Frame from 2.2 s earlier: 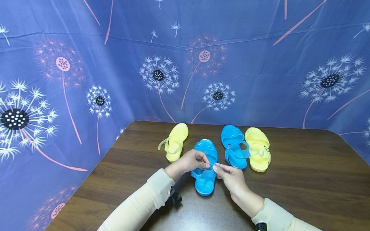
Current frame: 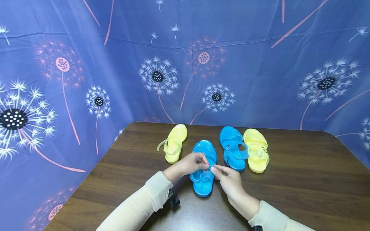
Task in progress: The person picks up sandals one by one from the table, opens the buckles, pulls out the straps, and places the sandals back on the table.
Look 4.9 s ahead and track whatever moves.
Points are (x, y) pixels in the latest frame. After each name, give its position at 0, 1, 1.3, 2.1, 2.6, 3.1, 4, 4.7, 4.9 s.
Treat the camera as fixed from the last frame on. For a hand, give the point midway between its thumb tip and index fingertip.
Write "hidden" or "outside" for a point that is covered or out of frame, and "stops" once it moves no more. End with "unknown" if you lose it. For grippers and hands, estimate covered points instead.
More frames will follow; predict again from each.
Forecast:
left hand: (212, 168) (211, 167) (209, 161) (201, 164) (198, 168) (197, 174) (199, 178) (198, 174) (198, 174)
right hand: (217, 168) (218, 169) (217, 169) (219, 169) (218, 173) (218, 177) (213, 177) (213, 174) (213, 173)

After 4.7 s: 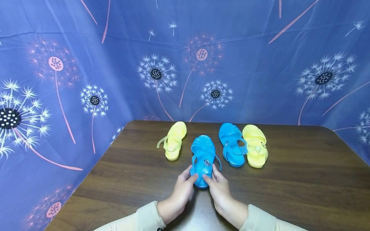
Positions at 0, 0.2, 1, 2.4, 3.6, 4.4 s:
blue sandal: (203, 161) (203, 161) (203, 159) (202, 158) (202, 155) (201, 150)
right hand: (213, 170) (213, 170) (213, 168) (213, 165) (212, 163) (211, 158)

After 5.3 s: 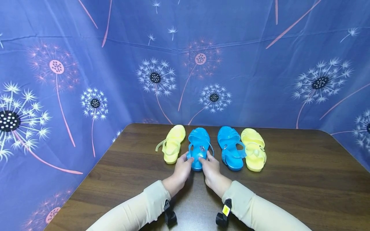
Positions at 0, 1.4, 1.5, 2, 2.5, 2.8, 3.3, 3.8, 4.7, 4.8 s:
left hand: (194, 156) (192, 152) (192, 152) (191, 150) (188, 143) (189, 139) (202, 136) (214, 138) (231, 145) (232, 146)
right hand: (208, 155) (206, 151) (206, 151) (206, 150) (207, 147) (208, 143) (216, 138) (232, 131) (246, 137) (246, 138)

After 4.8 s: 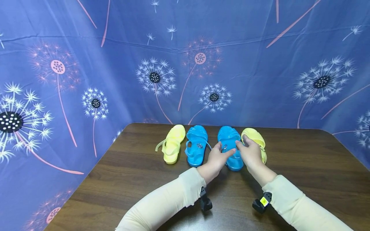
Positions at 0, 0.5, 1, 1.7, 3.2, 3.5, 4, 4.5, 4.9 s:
left hand: (232, 146) (232, 150) (230, 150) (227, 152) (225, 157) (226, 158) (226, 159) (225, 161) (226, 162)
right hand: (246, 138) (246, 140) (246, 141) (244, 148) (242, 155) (242, 155) (242, 156) (241, 157) (241, 159)

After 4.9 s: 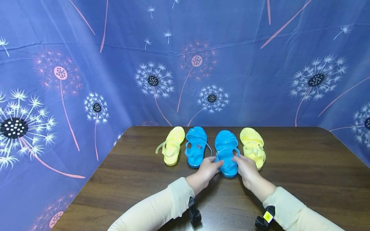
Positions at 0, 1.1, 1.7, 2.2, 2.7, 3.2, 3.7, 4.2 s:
blue sandal: (227, 154) (228, 157) (228, 161) (228, 163) (228, 164) (228, 166) (229, 168) (229, 170)
left hand: (224, 161) (225, 165) (226, 169) (226, 171) (227, 174) (228, 175) (228, 178) (228, 180)
right hand: (239, 158) (240, 163) (240, 166) (240, 169) (240, 170) (240, 172) (241, 175) (241, 176)

